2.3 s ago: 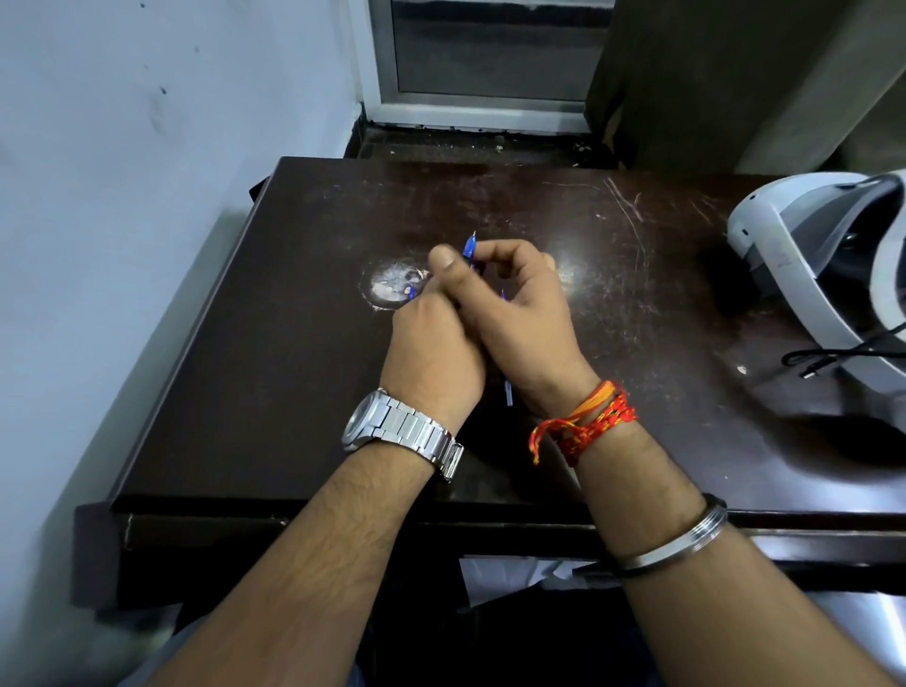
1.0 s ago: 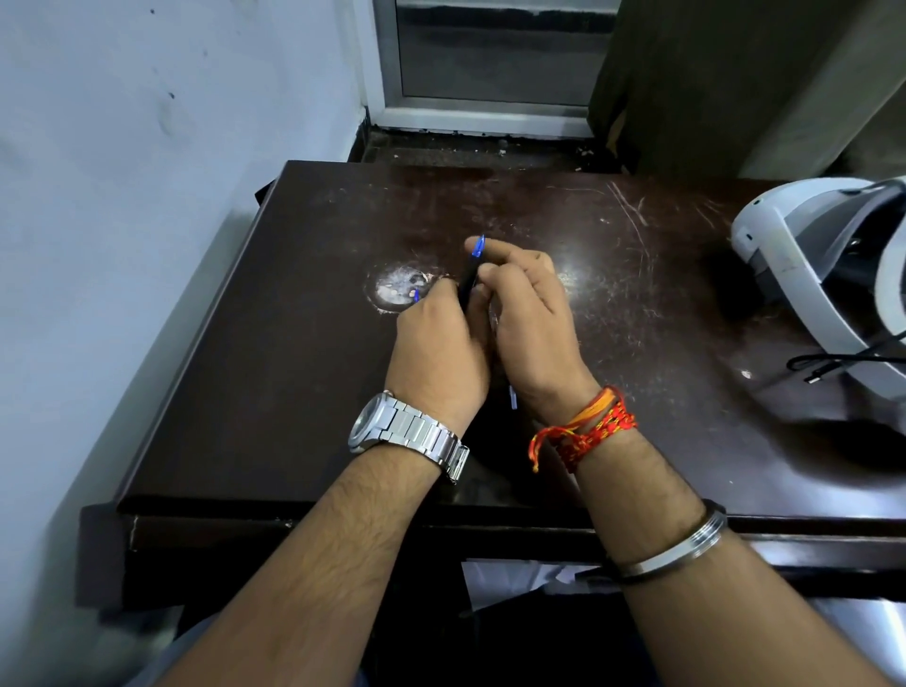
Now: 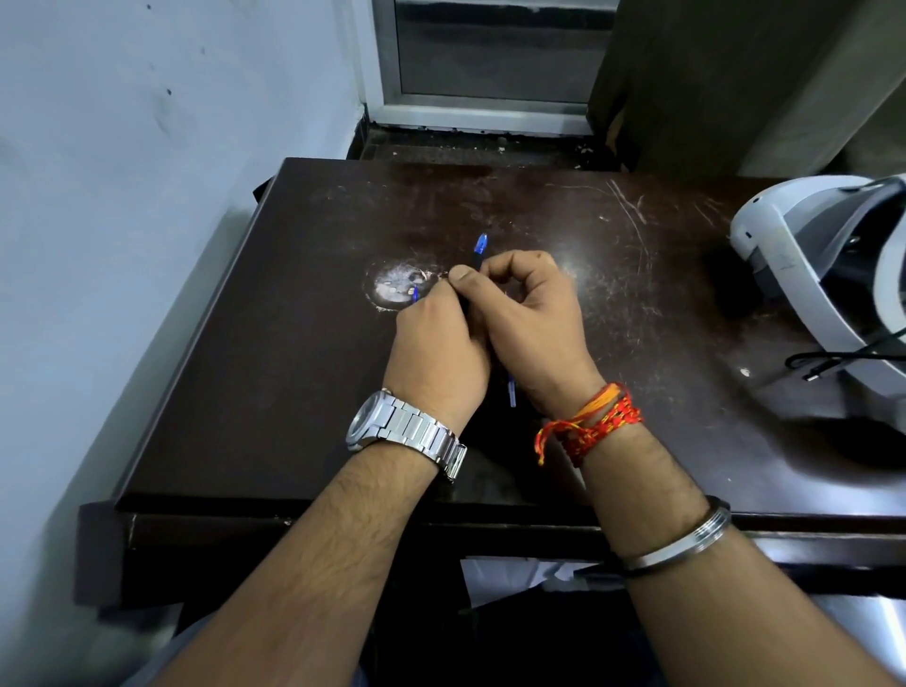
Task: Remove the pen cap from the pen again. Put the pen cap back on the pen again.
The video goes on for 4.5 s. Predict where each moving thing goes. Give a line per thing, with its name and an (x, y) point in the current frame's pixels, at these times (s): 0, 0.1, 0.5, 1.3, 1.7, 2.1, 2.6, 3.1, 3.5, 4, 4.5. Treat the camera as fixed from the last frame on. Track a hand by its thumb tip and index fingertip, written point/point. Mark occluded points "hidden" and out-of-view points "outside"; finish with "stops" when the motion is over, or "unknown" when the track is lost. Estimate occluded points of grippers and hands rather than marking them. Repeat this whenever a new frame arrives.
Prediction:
black pen barrel: (462, 300) (462, 301) (459, 304) (422, 301) (437, 305) (397, 291) (418, 298) (431, 321) (427, 319) (423, 317) (379, 312)
black pen grip with blue tip: (477, 258) (482, 247) (559, 215) hidden hidden hidden hidden hidden (420, 329) stops
black pen cap with blue clip: hidden hidden (478, 284) (439, 283) (464, 277) (483, 315) (478, 324) (472, 334) stops
blue ink refill: hidden hidden (475, 270) (432, 266) (454, 268) (405, 258) (430, 266) (455, 292) (471, 288) (466, 303) (412, 345)
left hand: (470, 298)/(463, 297) (477, 289)/(467, 297) (478, 280)/(462, 312) (453, 278)/(429, 316) (469, 303)/(455, 312) (400, 275)/(412, 300) (424, 281)/(428, 307) (446, 318)/(443, 336) (412, 340)/(399, 356) (459, 322)/(445, 335) (399, 319)/(373, 341)
right hand: (449, 264)/(465, 285) (457, 254)/(459, 272) (544, 223)/(535, 215) (468, 298)/(477, 316) (454, 274)/(451, 296) (473, 308)/(496, 328) (476, 280)/(497, 326) (491, 248)/(484, 287) (506, 240)/(497, 287) (460, 270)/(460, 313) (465, 272)/(462, 295)

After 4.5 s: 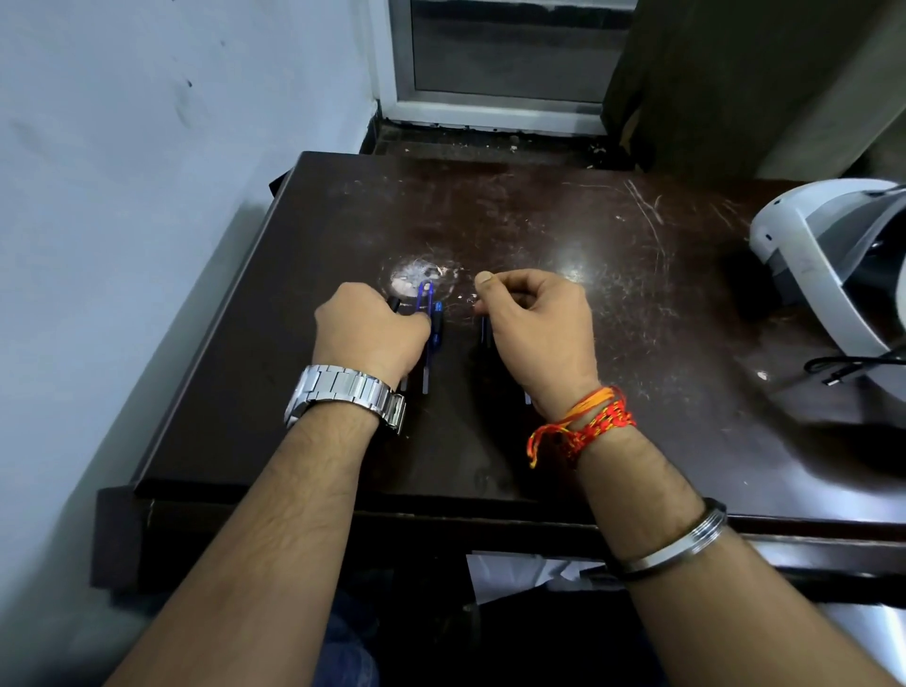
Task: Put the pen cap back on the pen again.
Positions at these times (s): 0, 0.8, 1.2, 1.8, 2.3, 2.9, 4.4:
black pen barrel: (395, 306) (424, 287) (467, 284) (505, 314) (498, 311) (448, 269) (415, 264)
blue ink refill: (528, 373) (528, 373) (523, 326) (576, 220) (571, 201) (450, 195) (407, 200)
left hand: (415, 314)/(388, 335) (443, 288)/(437, 319) (480, 290)/(491, 278) (518, 326)/(519, 316) (509, 323)/(513, 315) (466, 277)/(465, 267) (430, 268)/(435, 262)
right hand: (483, 268)/(479, 291) (522, 311)/(528, 323) (510, 323)/(548, 326) (567, 218)/(569, 218) (555, 224)/(558, 216) (546, 246)/(549, 280) (463, 318)/(477, 306)

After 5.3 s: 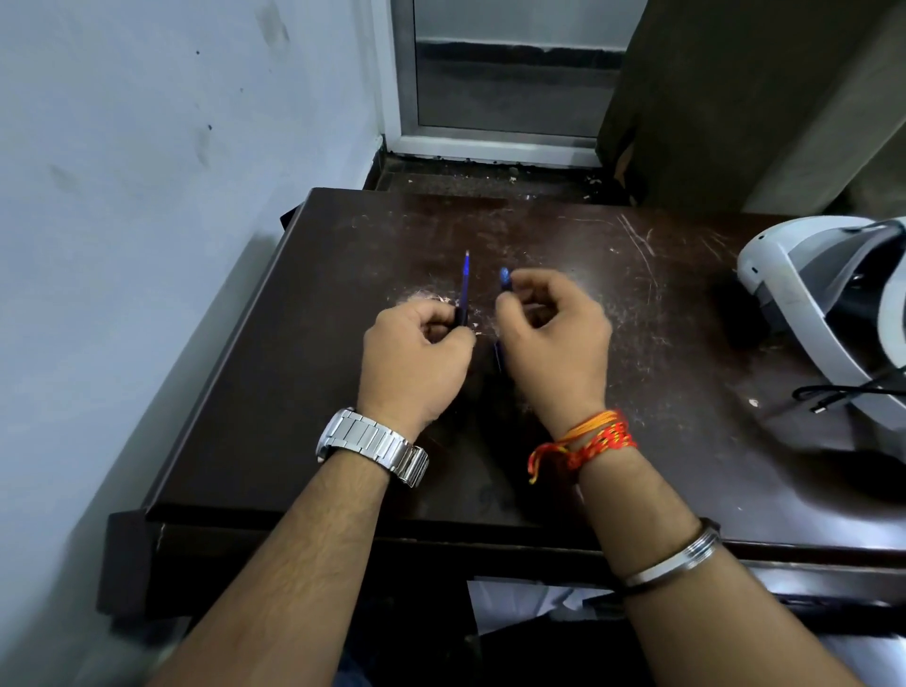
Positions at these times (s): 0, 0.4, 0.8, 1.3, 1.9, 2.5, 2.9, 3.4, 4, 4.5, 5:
black pen barrel: (460, 317) (501, 348) (493, 345) (481, 331) (485, 336) (487, 335) (486, 333) (487, 336) (478, 328) (469, 327) (496, 352)
black pen grip with blue tip: (505, 282) (552, 256) (528, 265) (493, 289) (498, 288) (498, 289) (499, 287) (500, 288) (492, 283) (476, 288) (511, 312)
black pen cap with blue clip: (498, 358) (498, 358) (498, 358) (498, 358) (498, 358) (498, 358) (498, 358) (498, 358) (498, 358) (505, 334) (548, 258)
blue ink refill: (464, 280) (518, 313) (508, 311) hidden hidden hidden hidden hidden hidden hidden hidden
left hand: (469, 332)/(478, 312) (496, 364)/(512, 364) (493, 356)/(508, 352) (488, 337)/(494, 331) (496, 340)/(492, 335) (500, 343)/(496, 335) (498, 342)/(494, 334) (499, 343)/(494, 337) (492, 332)/(488, 321) (485, 333)/(474, 322) (508, 361)/(505, 355)
right hand: (506, 297)/(504, 280) (552, 261)/(560, 246) (526, 271)/(532, 254) (480, 294)/(488, 294) (476, 297)/(503, 289) (479, 298)/(496, 294) (482, 290)/(508, 291) (477, 293)/(507, 290) (484, 286)/(493, 291) (498, 335)/(503, 338) (547, 256)/(560, 244)

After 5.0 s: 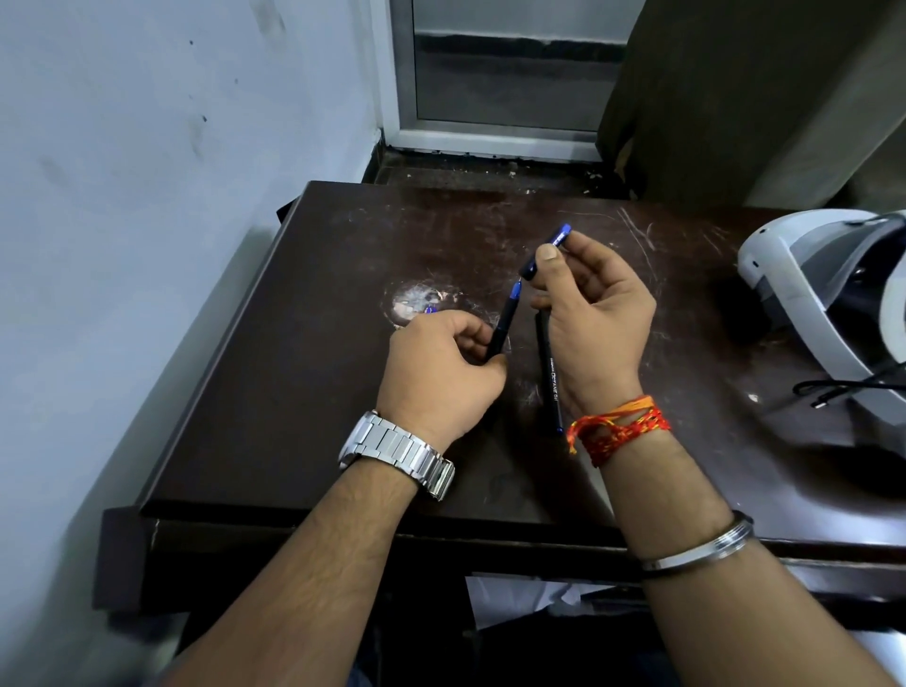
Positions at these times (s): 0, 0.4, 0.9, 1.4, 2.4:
black pen barrel: (494, 347) (492, 347) (485, 344) (487, 338) (517, 358)
black pen cap with blue clip: (546, 251) (538, 251) (513, 277) (506, 283) (521, 318)
left hand: (506, 356)/(503, 349) (506, 354)/(503, 346) (501, 346)/(499, 337) (503, 342)/(494, 333) (530, 365)/(517, 360)
right hand: (545, 249)/(559, 237) (543, 253)/(557, 244) (521, 281)/(535, 227) (495, 285)/(504, 247) (523, 308)/(535, 315)

